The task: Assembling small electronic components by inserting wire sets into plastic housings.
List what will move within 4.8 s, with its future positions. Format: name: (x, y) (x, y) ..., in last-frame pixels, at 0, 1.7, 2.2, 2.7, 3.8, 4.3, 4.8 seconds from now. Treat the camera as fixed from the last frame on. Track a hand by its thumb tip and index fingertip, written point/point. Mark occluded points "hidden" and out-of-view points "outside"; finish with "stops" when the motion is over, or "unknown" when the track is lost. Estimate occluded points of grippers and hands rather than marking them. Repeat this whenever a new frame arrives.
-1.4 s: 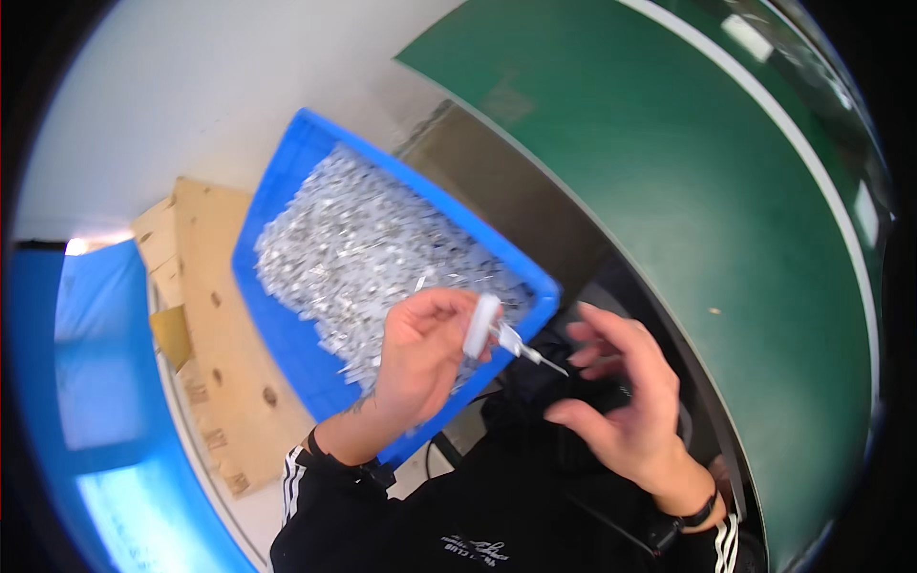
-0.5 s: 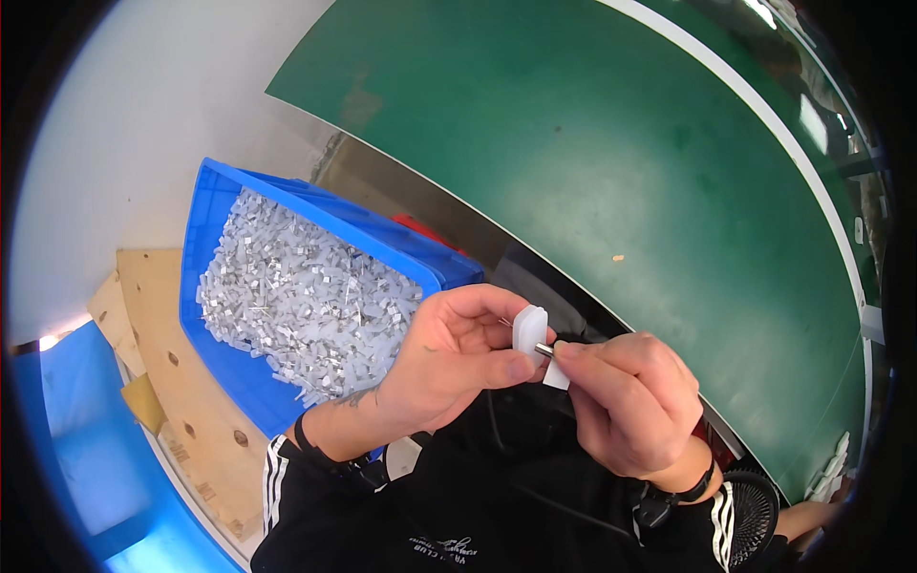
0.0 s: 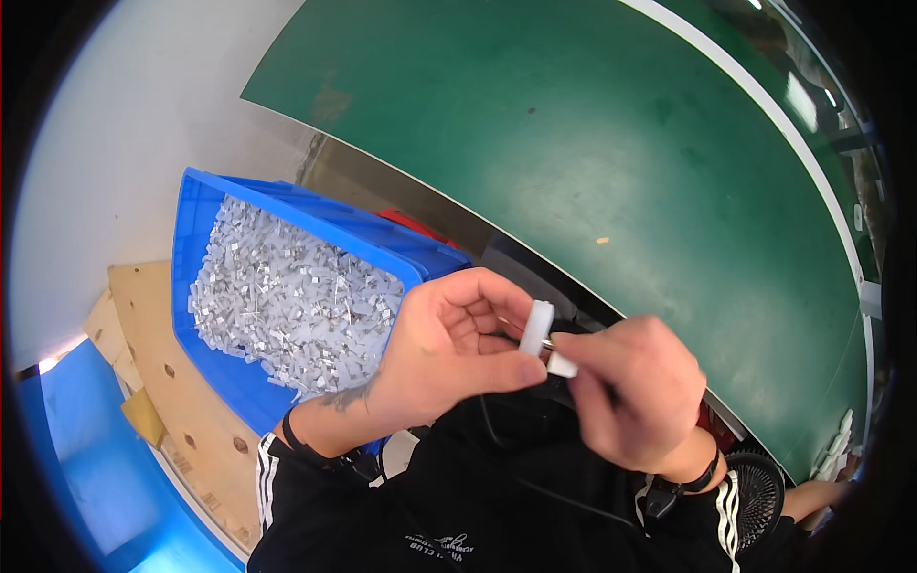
white plastic housing with wire set: (540, 334) (731, 324) hidden hidden hidden hidden hidden
white plastic housing with wire set: hidden hidden hidden (242, 306) (534, 332) (574, 338) (591, 349)
left hand: (530, 380)/(539, 309) (529, 358)/(527, 304) (247, 314)/(239, 315) (239, 310)/(239, 313) (512, 362)/(518, 316) (533, 345)/(535, 315) (574, 386)/(579, 338)
right hand: (587, 358)/(578, 332) (737, 342)/(738, 302) unknown

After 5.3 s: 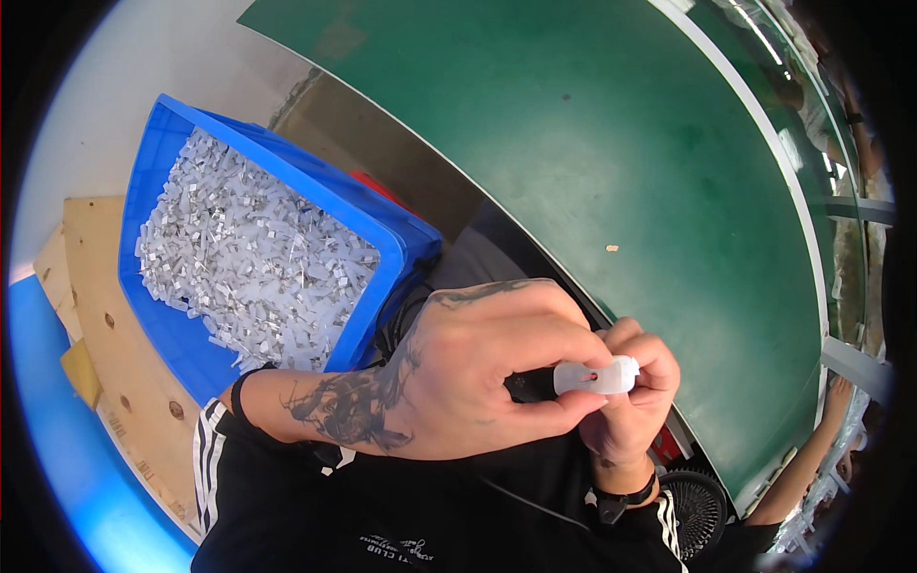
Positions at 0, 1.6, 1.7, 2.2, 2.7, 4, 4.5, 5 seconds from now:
white plastic housing with wire set: hidden (194, 266) (221, 251) (515, 358) (594, 362) (716, 346) hidden hidden
left hand: (578, 398)/(606, 356) (198, 273)/(186, 268) (224, 265)/(213, 250) (502, 368)/(514, 320) (546, 373)/(570, 335) (500, 368)/(509, 311) (233, 273)/(229, 261) (210, 278)/(201, 269)
right hand: (597, 383)/(607, 371) (696, 343)/(701, 313) (611, 368)/(638, 297) (547, 378)/(551, 358) (599, 361)/(598, 343) (723, 355)/(716, 310) unknown

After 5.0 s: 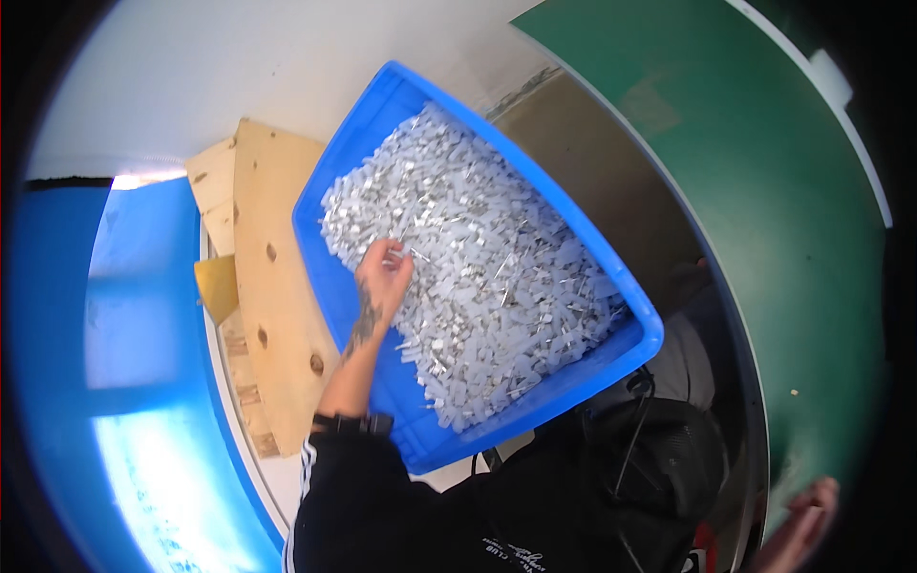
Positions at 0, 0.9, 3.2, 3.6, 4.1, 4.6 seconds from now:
white plastic housing with wire set: (403, 255) (682, 469) hidden hidden hidden hidden
white plastic housing with wire set: hidden hidden (403, 262) (648, 416) (744, 472) (748, 479)
left hand: (409, 261)/(402, 250) (659, 480)/(679, 457) (406, 272)/(394, 255) (618, 425)/(646, 403) (719, 491)/(770, 436) (720, 462)/(750, 464)

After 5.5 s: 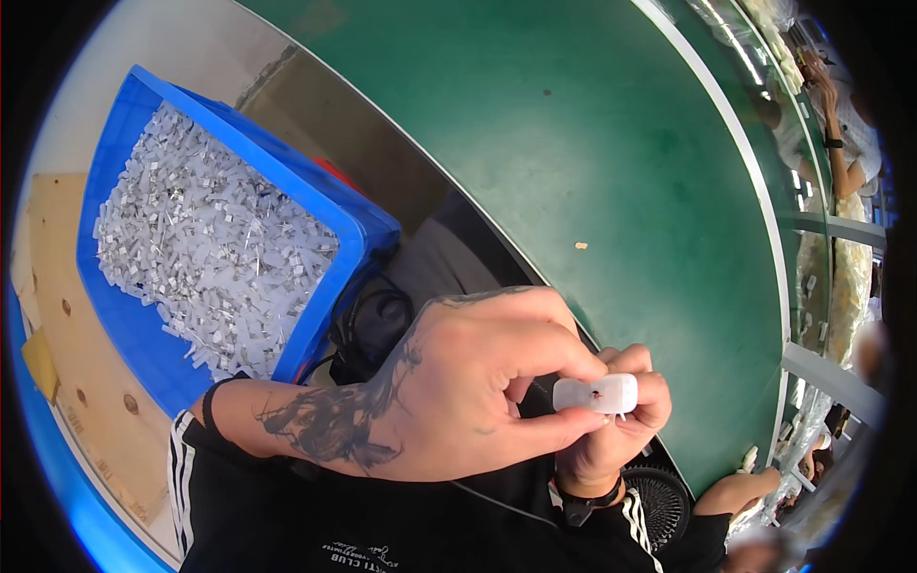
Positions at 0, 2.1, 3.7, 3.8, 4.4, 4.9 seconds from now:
white plastic housing with wire set: hidden (149, 251) (538, 382) (538, 382) (552, 390) (570, 388)
left hand: (578, 418)/(599, 369) (156, 256)/(151, 250) (527, 413)/(546, 372) (526, 413)/(546, 370) (537, 410)/(560, 370) (527, 435)/(558, 392)
right hand: (580, 402)/(599, 390) (730, 344)/(738, 333) (556, 371)/(543, 359) (554, 371)/(543, 358) (548, 390)/(556, 374) (593, 391)/(591, 368)

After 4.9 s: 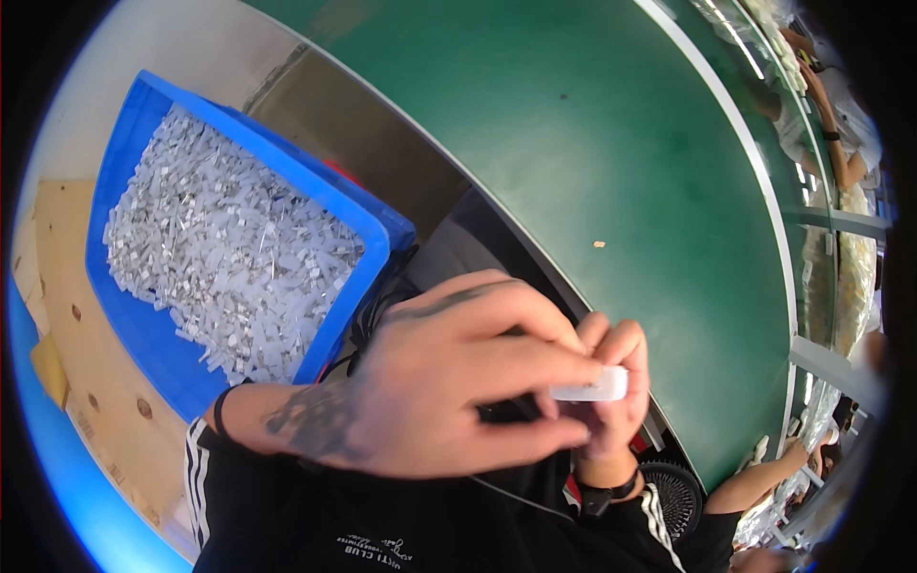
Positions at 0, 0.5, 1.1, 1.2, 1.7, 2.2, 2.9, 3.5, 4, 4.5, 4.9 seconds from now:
white plastic housing with wire set: (593, 384) (795, 178) hidden hidden hidden hidden hidden hidden hidden hidden hidden
red wire set with white tab: hidden hidden hidden hidden (272, 231) (494, 380) (504, 363) (616, 331) (607, 342) (633, 291) (654, 299)
white plastic housing: hidden hidden hidden hidden hidden hidden hidden hidden (208, 203) (532, 357) (593, 400)
right hand: (614, 386)/(610, 365) (805, 197)/(800, 190) (772, 351)/(782, 327) (754, 354)/(773, 326) (474, 399)/(466, 344) (495, 385)/(499, 369) (516, 358)/(527, 360) (618, 332)/(622, 334) (611, 345)/(615, 340) (627, 304)/(643, 291) (658, 310)/(656, 307)

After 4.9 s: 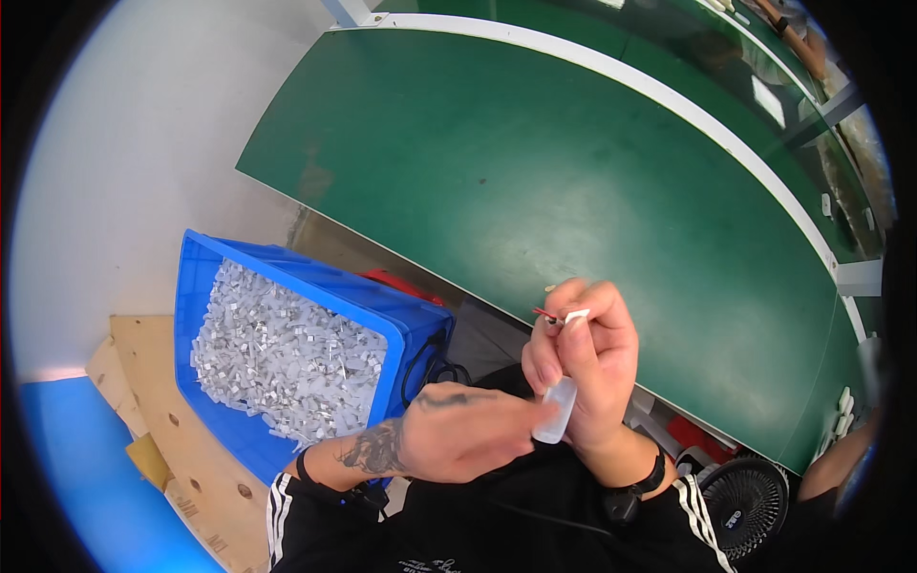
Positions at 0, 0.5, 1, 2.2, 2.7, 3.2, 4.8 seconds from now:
red wire set with white tab: (567, 315) (560, 359) (529, 389) (532, 415) (543, 426) hidden hidden
white plastic housing: (555, 410) (466, 362) (471, 384) (515, 402) (530, 413) (570, 424) hidden
left hand: (520, 429)/(548, 373) (479, 398)/(469, 362) (479, 421)/(472, 357) (508, 422)/(515, 382) (518, 431)/(529, 393) (550, 433)/(557, 395) (277, 371)/(273, 366)
right hand: (573, 323)/(574, 321) (564, 362)/(577, 353) (541, 391)/(550, 381) (548, 427)/(547, 409) (546, 435)/(551, 418) (563, 421)/(581, 408) (759, 327)/(760, 288)

